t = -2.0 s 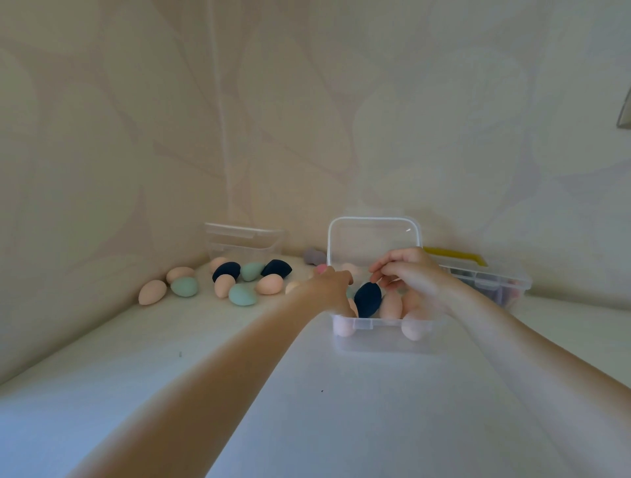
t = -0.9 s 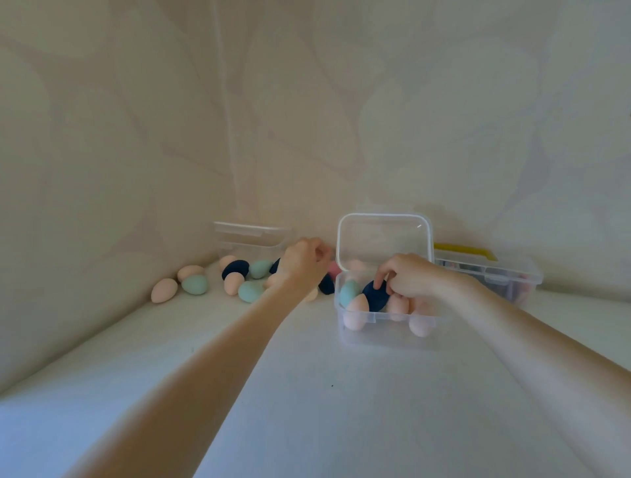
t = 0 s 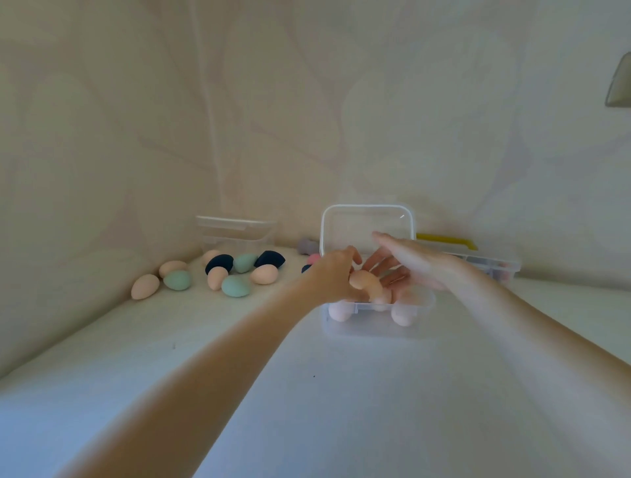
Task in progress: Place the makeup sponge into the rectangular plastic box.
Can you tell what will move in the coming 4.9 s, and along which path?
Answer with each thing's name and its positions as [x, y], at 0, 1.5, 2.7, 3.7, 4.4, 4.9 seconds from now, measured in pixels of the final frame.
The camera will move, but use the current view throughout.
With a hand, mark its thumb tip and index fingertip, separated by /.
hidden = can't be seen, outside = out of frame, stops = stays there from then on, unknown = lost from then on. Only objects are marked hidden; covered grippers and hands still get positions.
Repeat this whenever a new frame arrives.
peach makeup sponge: [366, 285] [360, 318] stops
mint green makeup sponge: [236, 286] [236, 286] [223, 273] [386, 302] [386, 314] [391, 325]
left hand: [368, 292]/[357, 261] [340, 286]/[352, 278] [208, 263]/[221, 258] [364, 294]/[358, 301] [364, 305]/[360, 307] [346, 274]/[358, 280]
right hand: [367, 240]/[363, 275] [385, 272]/[364, 280] [227, 275]/[223, 263] [391, 303]/[382, 293] [382, 311]/[375, 306] [395, 267]/[392, 272]

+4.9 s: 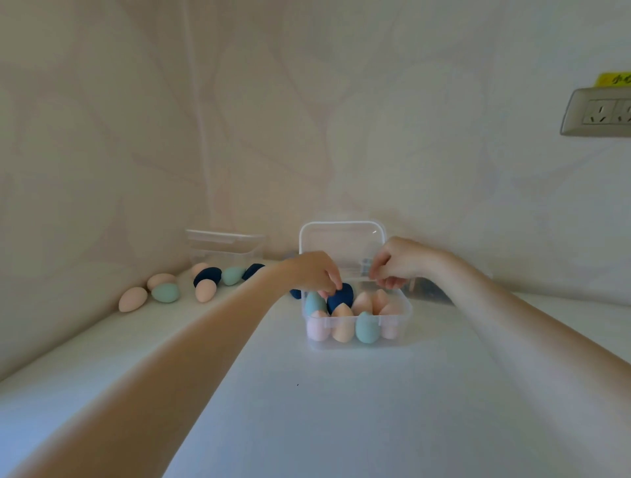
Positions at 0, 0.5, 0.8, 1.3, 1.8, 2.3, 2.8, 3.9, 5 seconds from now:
pink makeup sponge: [381, 301] [381, 301] [381, 300] [382, 300] [384, 309] [389, 310] stops
left hand: [330, 285]/[341, 291] [363, 312]/[365, 294] [363, 308]/[359, 292] [337, 290]/[344, 300] [364, 333]/[345, 333] [358, 337]/[355, 320] [367, 323]/[355, 319] [347, 281]/[339, 303] [343, 257]/[346, 289]
right hand: [375, 279]/[373, 283] [382, 316]/[382, 305] [376, 312]/[373, 305] [393, 289]/[381, 293] [388, 314]/[388, 316] [381, 285]/[361, 299] [371, 295]/[358, 305] [377, 301]/[356, 309] [387, 293]/[368, 307]

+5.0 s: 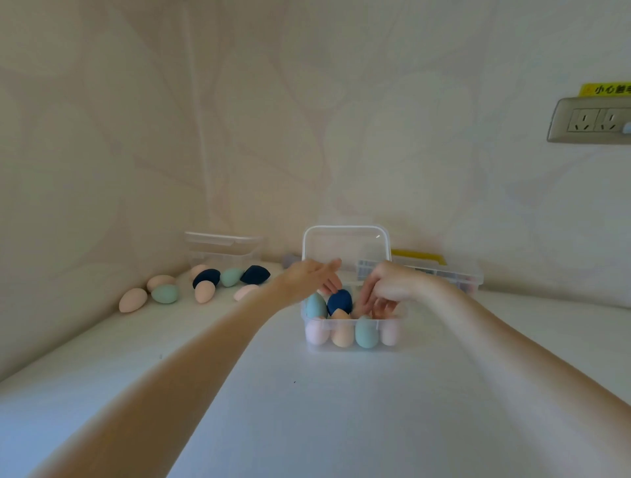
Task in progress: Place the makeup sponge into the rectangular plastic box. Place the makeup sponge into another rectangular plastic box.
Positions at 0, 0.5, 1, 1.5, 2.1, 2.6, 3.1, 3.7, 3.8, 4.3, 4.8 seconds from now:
clear plastic box with hinged lid: [352, 315] [355, 314] [357, 313] [356, 320] [379, 313] [420, 315] [430, 300] stops
clear plastic box with hinged lid: [224, 250] [224, 250] [224, 250] [224, 250] [224, 250] [224, 250] [224, 250] [219, 250] [223, 250] [243, 246] [239, 252]
pink makeup sponge: [246, 293] [246, 293] [246, 293] [246, 293] [246, 293] [246, 293] [246, 293] [246, 293] [246, 293] [246, 293] [206, 302]
navy makeup sponge: [254, 275] [254, 275] [254, 275] [254, 275] [254, 275] [254, 275] [254, 275] [254, 275] [254, 275] [275, 282] [272, 275]
left hand: [339, 259]/[341, 289] [304, 247]/[291, 239] [307, 226]/[318, 240] [327, 299]/[333, 299] [352, 314]/[355, 291] [390, 311]/[396, 285] [263, 262]/[276, 247] [213, 274]/[202, 265] [208, 271]/[199, 271] [171, 290]/[168, 275] [155, 293]/[164, 279]
right hand: [381, 294]/[362, 307] [390, 248]/[391, 231] [397, 214]/[400, 221] [356, 323]/[371, 317] [381, 321]/[385, 301] [427, 304]/[420, 292] [301, 274]/[299, 282] [243, 260]/[240, 264] [247, 260]/[241, 265] [260, 259]/[263, 257] [181, 280]/[178, 272]

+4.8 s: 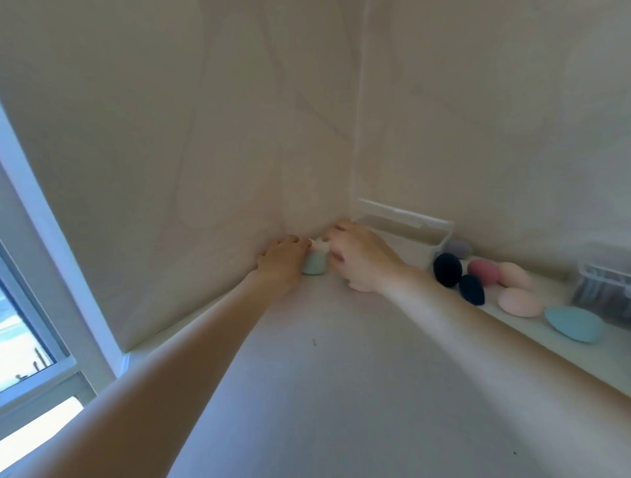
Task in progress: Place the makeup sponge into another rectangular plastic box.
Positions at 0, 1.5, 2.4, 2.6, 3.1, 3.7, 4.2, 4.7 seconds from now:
clear plastic box with hinged lid: [402, 227] [402, 227] [397, 232] [383, 237] [386, 224] [439, 309] [484, 346] [458, 343]
light pink makeup sponge: hidden [440, 305] [420, 229] [400, 244] [418, 210] [556, 323] [453, 333] [405, 332]
mint green makeup sponge: [314, 262] [528, 334] stops
pink makeup sponge: [361, 286] hidden [386, 297] stops
left hand: [295, 258]/[304, 243] [357, 241]/[384, 220] [348, 221]/[368, 221] [333, 242]/[341, 238] [333, 253]/[340, 240] [379, 255]/[397, 222] [413, 326]/[405, 250] [426, 324]/[384, 254]
right hand: [331, 251]/[326, 240] [441, 315]/[431, 304] [427, 236]/[417, 218] [402, 243]/[401, 236] [422, 209]/[419, 198] [560, 325]/[555, 323] [459, 339]/[460, 343] [405, 332]/[422, 328]

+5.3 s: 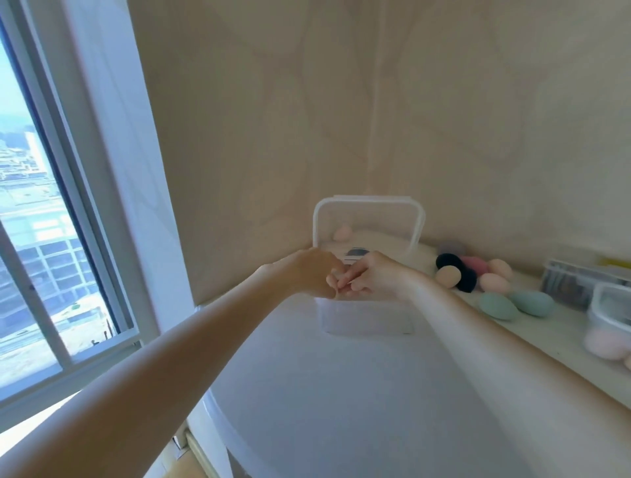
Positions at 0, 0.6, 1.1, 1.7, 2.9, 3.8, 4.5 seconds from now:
clear plastic box with hinged lid: [366, 296] [385, 287] stops
peach makeup sponge: [448, 277] [444, 276] [438, 257] [354, 281] [353, 282] [377, 289] [377, 289]
mint green makeup sponge: [498, 306] [498, 306] [498, 306] [498, 306] hidden [405, 286] [394, 274]
left hand: [333, 285]/[343, 278] [343, 292]/[363, 238] [342, 292]/[359, 235] [345, 276]/[351, 251] [343, 265]/[363, 258] [358, 276]/[380, 259] [357, 280]/[374, 259]
right hand: [359, 291]/[344, 286] [444, 278]/[440, 275] [445, 258]/[449, 247] [356, 291]/[357, 287] [388, 244]/[387, 249] [406, 285]/[406, 274] [403, 280]/[406, 274]

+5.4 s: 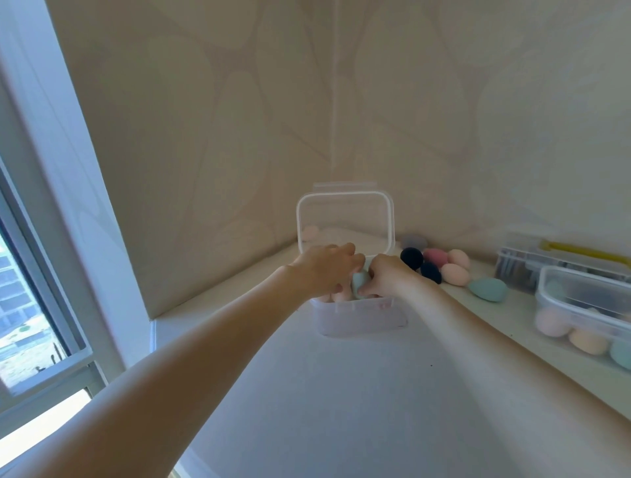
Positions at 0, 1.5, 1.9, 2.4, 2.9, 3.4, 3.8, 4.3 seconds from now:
navy makeup sponge: [430, 272] [390, 272] [378, 279] [377, 276] [378, 276] [379, 280] [379, 280] hidden
pink makeup sponge: [455, 274] [455, 274] [455, 274] [455, 274] [426, 241] [376, 248] [339, 283] [321, 293]
left hand: [342, 281]/[357, 259] [346, 281]/[365, 268] [344, 282]/[370, 260] [356, 280]/[376, 273] [363, 277]/[382, 264] [354, 272]/[368, 256] [315, 262]/[326, 263] [317, 283]/[319, 265]
right hand: [360, 292]/[371, 288] [386, 261]/[376, 264] [384, 267]/[372, 259] [442, 232]/[439, 236] [427, 246]/[429, 233] [369, 241]/[375, 235] [326, 286]/[330, 269] [313, 288]/[323, 284]

